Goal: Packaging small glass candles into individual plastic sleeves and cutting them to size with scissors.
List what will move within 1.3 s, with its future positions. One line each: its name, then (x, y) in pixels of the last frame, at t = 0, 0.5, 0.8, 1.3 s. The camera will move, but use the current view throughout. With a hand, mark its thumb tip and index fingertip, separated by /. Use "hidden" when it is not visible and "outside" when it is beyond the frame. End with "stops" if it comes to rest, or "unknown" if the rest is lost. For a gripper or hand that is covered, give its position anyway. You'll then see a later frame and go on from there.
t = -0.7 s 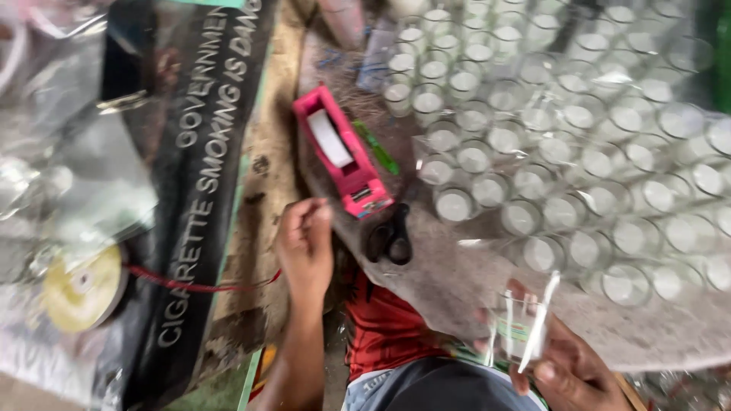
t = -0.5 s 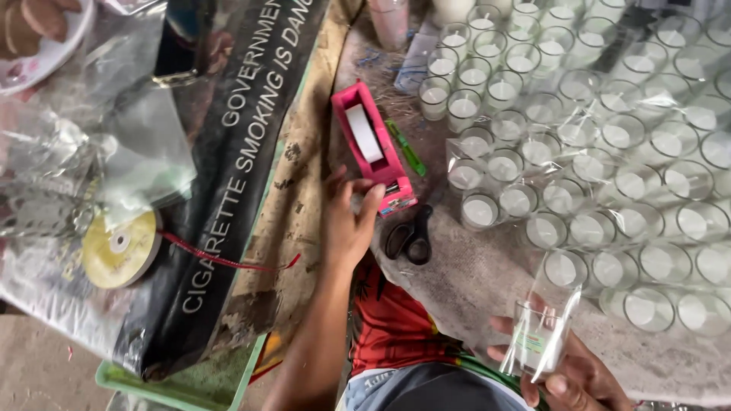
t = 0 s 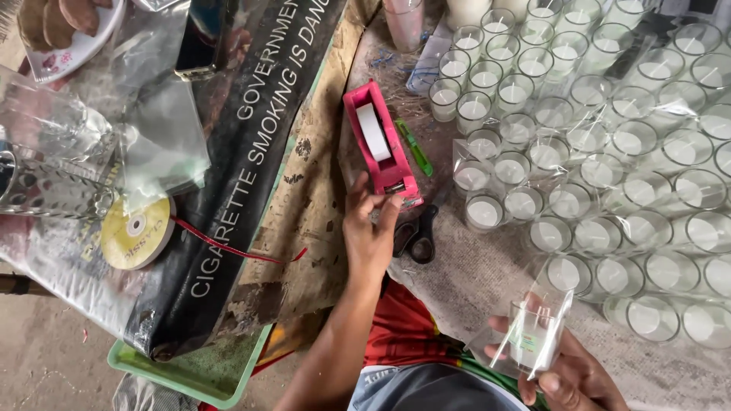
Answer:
small glass candle in a clear plastic sleeve: (532, 337) (515, 324) (503, 313) (507, 311)
left hand: (397, 196)/(394, 203) (396, 201)/(398, 212) (396, 206)/(399, 215) (387, 213)/(384, 216)
right hand: (542, 378)/(533, 301) (524, 361)/(519, 289) (513, 346)/(506, 279) (517, 343)/(508, 277)

